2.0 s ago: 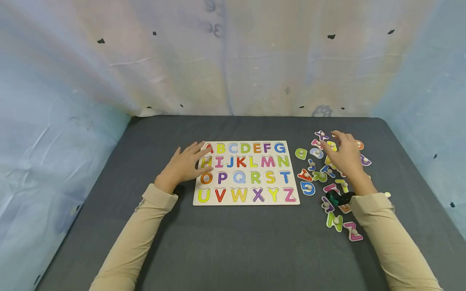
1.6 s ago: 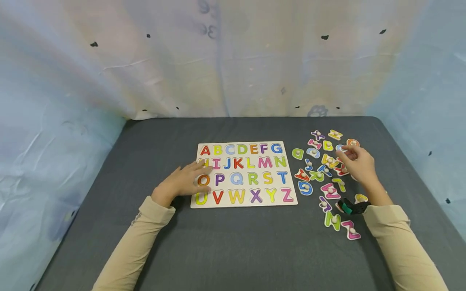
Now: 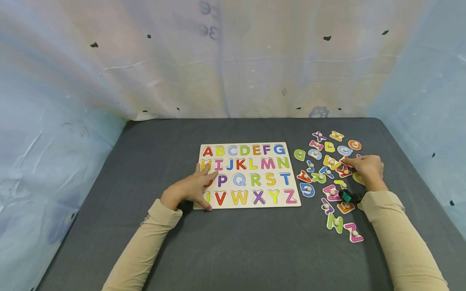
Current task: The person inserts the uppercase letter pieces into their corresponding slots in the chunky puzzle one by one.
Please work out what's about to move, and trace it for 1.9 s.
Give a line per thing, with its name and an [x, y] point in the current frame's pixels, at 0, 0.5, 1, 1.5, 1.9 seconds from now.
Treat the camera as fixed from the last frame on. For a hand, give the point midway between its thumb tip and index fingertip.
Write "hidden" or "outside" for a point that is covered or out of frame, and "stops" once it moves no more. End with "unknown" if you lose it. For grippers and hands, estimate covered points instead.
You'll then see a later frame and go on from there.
red letter A piece: [304, 177] [304, 177] [305, 176] [303, 172] [283, 166]
right hand: [344, 164] [336, 165] [306, 179] [303, 176] [282, 167]

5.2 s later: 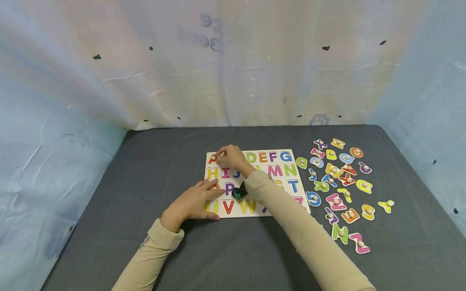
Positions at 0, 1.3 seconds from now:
right hand: [213, 158] [310, 141]

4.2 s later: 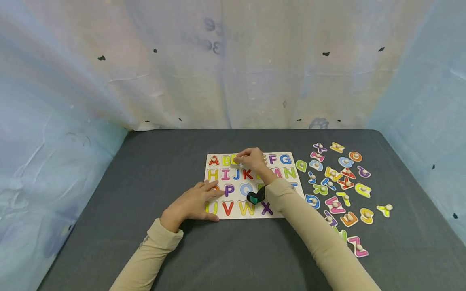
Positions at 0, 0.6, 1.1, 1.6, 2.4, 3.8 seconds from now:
yellow letter B piece: [236, 159] [227, 160] stops
right hand: [233, 159] [222, 160] [223, 160] [236, 158] [297, 155] [318, 163]

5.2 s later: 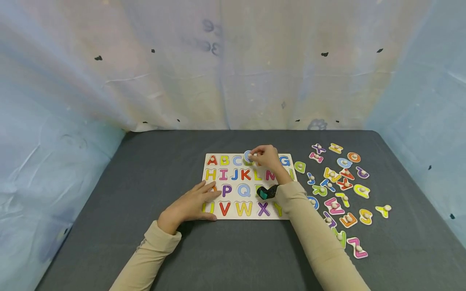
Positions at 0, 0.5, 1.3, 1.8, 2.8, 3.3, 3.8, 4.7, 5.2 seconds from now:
light blue letter C piece: [249, 157] [238, 160] stops
green letter D piece: [300, 167] [300, 167] [300, 167] [300, 167] [300, 167] [300, 167] [302, 166] [293, 160] [270, 161]
right hand: [247, 156] [236, 159] [234, 160] [243, 159] [298, 160] [299, 165] [302, 165] [292, 159] [268, 160]

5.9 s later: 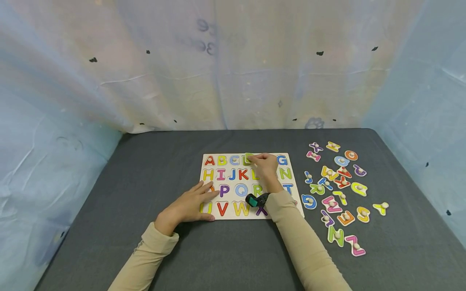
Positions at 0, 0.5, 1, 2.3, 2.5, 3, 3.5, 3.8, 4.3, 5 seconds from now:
orange letter E piece: [346, 218] [346, 218] [346, 218] [346, 218] [346, 218] [345, 219] [345, 219] [346, 219] [347, 219] [331, 198]
right hand: [247, 158] [244, 161] [244, 162] [328, 197] [336, 206] [344, 216] [345, 220] [345, 219] [346, 219] [331, 199]

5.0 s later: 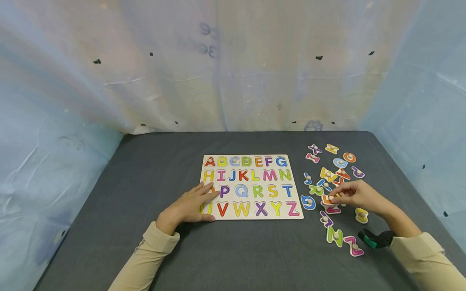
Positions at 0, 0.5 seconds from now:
orange letter E piece: [330, 199] [291, 173]
right hand: [330, 200] [290, 173]

